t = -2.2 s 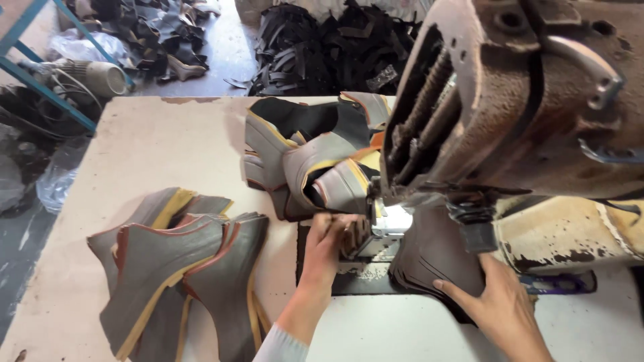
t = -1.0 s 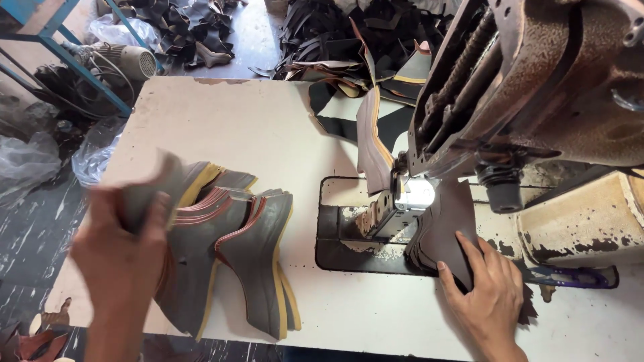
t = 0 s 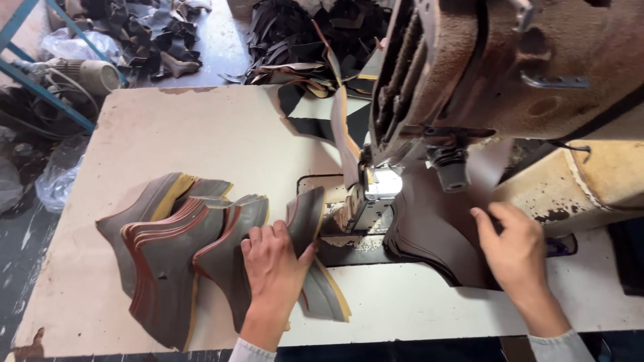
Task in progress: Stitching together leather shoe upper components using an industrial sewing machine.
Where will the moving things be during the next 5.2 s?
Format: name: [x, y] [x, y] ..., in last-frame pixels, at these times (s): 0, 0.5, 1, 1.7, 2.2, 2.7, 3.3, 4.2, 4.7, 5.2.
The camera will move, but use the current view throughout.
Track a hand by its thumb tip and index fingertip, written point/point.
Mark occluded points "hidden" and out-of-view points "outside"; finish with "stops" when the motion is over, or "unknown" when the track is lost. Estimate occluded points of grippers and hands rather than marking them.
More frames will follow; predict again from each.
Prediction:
small bunch of grey shoe uppers: [310, 251] [300, 325] stops
grey shoe upper with yellow edge: hidden [302, 268] [266, 253] [348, 233] [355, 243] [347, 231] [344, 231] [349, 164] [350, 140] [338, 129]
dark brown leather piece: [468, 206] [438, 273] [337, 246] [380, 240] hidden hidden hidden hidden hidden hidden
left hand: [313, 246]/[281, 228] [299, 266]/[288, 253] [245, 259]/[259, 239] [333, 255]/[335, 251] [349, 230]/[359, 213] [355, 216]/[356, 192] [351, 205]/[348, 187] [350, 179]/[330, 141] [355, 209]/[354, 186] [351, 173]/[347, 159]
right hand: [473, 213]/[490, 218] [453, 269]/[451, 264] [357, 267]/[356, 271] [367, 268]/[372, 288] [370, 289]/[367, 286] [368, 289]/[361, 280] [363, 288]/[361, 283] [386, 224]/[384, 220] [371, 226]/[360, 227] [405, 206]/[393, 208]

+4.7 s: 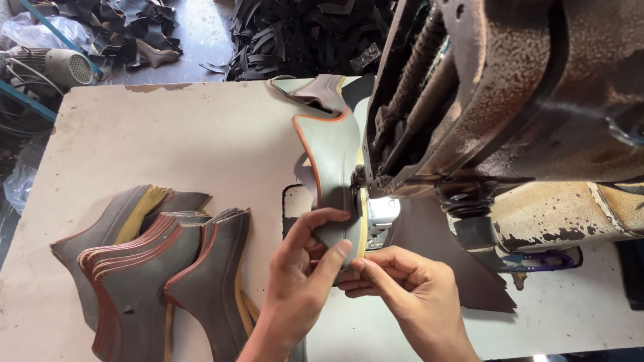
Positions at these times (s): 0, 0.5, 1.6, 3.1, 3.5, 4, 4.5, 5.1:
grey shoe upper with yellow edge: [335, 176] [321, 160] [339, 137] stops
grey shoe upper with yellow edge: hidden hidden [342, 266] [341, 280] [340, 240] [332, 209] [327, 175] [309, 177]
dark brown leather piece: hidden hidden [386, 261] [386, 261] hidden hidden hidden [371, 294]
left hand: [347, 246]/[345, 216] [340, 201]/[335, 183] [337, 302]/[340, 285] [340, 232]/[339, 211] [352, 255]/[344, 208] [341, 235]/[311, 190] [348, 234]/[341, 216] [341, 239]/[332, 228]
right hand: [367, 262]/[353, 263] [406, 237]/[391, 236] [368, 310]/[367, 316] [365, 313]/[361, 307] [380, 270]/[374, 268] [372, 269]/[365, 262] [367, 254]/[354, 252] [389, 303]/[389, 293]

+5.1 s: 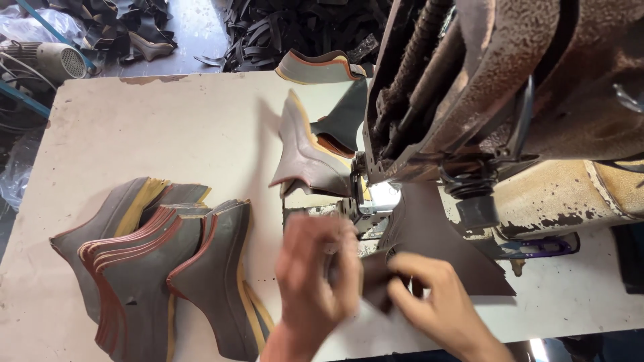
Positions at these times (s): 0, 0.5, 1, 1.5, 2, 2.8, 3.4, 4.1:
grey shoe upper with yellow edge: hidden hidden hidden [253, 276] [269, 297] [299, 303] [322, 308] [349, 277]
stack of grey shoe uppers: [214, 277] [214, 277] [249, 270] [303, 215] stops
dark brown leather piece: [374, 277] [352, 295] [356, 292] [364, 297] [318, 269] [295, 278] [277, 254] [277, 254]
left hand: [344, 220]/[335, 209] [310, 269]/[309, 268] [231, 273]/[217, 268] [232, 276]/[225, 273] [244, 290]/[255, 277] [304, 312]/[309, 301] [290, 263]/[305, 238] [357, 234]/[355, 207]
right hand: [391, 287]/[390, 277] [365, 317]/[362, 309] [377, 300]/[387, 321] [385, 295]/[385, 290] [328, 288]/[331, 288] [310, 273]/[307, 277] [358, 307]/[352, 297] [369, 312]/[366, 309]

